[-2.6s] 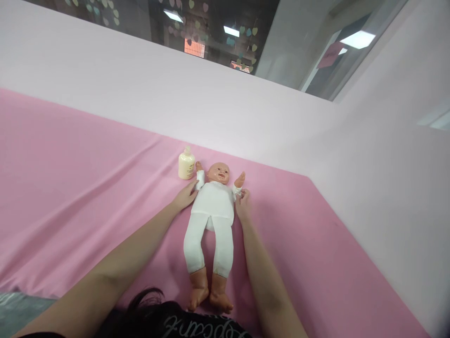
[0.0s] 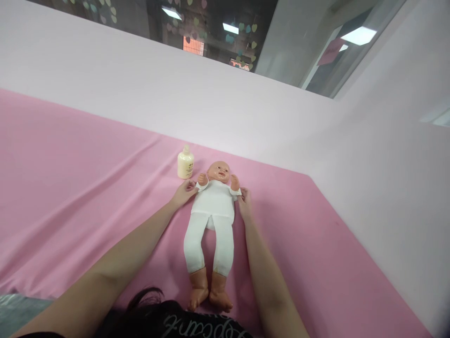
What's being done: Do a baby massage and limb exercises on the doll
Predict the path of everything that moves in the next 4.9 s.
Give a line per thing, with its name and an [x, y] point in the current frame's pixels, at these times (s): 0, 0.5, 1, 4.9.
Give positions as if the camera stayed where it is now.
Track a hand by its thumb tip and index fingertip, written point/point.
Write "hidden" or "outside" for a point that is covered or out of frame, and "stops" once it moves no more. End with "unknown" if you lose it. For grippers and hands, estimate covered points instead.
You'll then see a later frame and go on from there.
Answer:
left hand: [199, 187]/[196, 186] [201, 191]/[202, 188] [198, 190]/[202, 182] [147, 179]/[163, 176]

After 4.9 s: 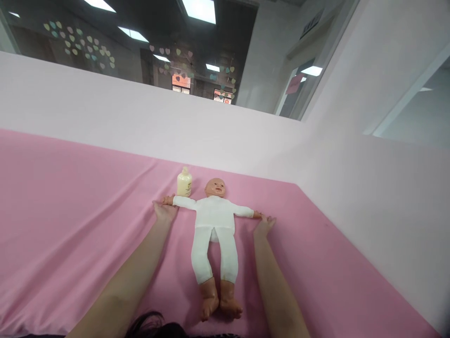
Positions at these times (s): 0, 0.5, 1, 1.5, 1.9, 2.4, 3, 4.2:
left hand: [151, 200]/[165, 197] [151, 202]/[164, 198] [152, 202]/[163, 200] [152, 203]/[164, 198] [156, 195]/[167, 195] [197, 204]/[193, 196] [206, 210]/[207, 202] [187, 194]/[182, 190]

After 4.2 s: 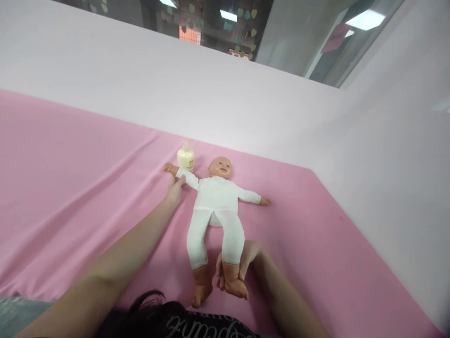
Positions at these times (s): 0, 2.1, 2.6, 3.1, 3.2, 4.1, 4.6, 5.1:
left hand: [186, 173]/[182, 168] [207, 190]/[212, 187] [194, 178]/[193, 176] [196, 182]/[193, 176] [197, 184]/[196, 178] [193, 180]/[191, 176] [187, 176]/[186, 172] [200, 185]/[201, 179]
right hand: [247, 284]/[221, 280] [237, 212]/[228, 231] [241, 249]/[224, 262] [245, 271]/[225, 263] [258, 255]/[232, 252] unknown

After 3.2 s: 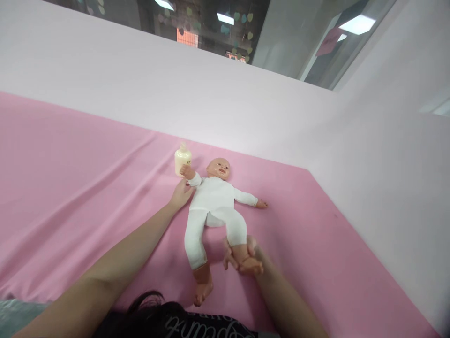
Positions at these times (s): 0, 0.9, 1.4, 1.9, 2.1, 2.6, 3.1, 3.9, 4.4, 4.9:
left hand: [194, 184]/[193, 179] [190, 181]/[188, 176] [184, 177]/[182, 173] [197, 186]/[197, 180] [199, 189]/[205, 184] [193, 182]/[192, 176] [187, 178]/[181, 173] [200, 188]/[200, 179] [201, 189]/[203, 182] [195, 181]/[194, 177]

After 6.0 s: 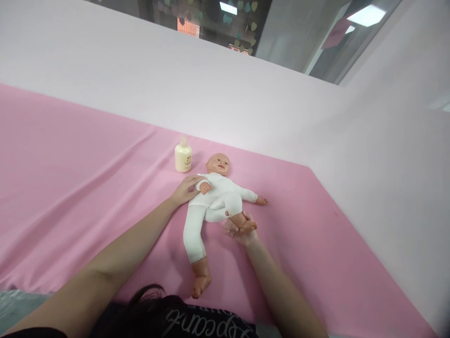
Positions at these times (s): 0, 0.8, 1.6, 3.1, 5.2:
left hand: [203, 188]/[204, 180] [196, 178]/[195, 176] [201, 185]/[205, 177] [199, 184]/[203, 179] [197, 185]/[209, 182]

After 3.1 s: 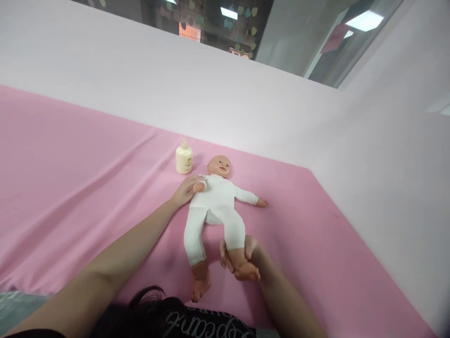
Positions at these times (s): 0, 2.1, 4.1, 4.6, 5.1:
left hand: [199, 186]/[204, 180] [197, 187]/[209, 183] [188, 173]/[185, 170] [190, 175]/[189, 171] [199, 189]/[211, 187]
right hand: [242, 256]/[221, 255] [238, 211]/[234, 219] [241, 282]/[206, 266] [239, 243]/[220, 239] [233, 212]/[229, 217]

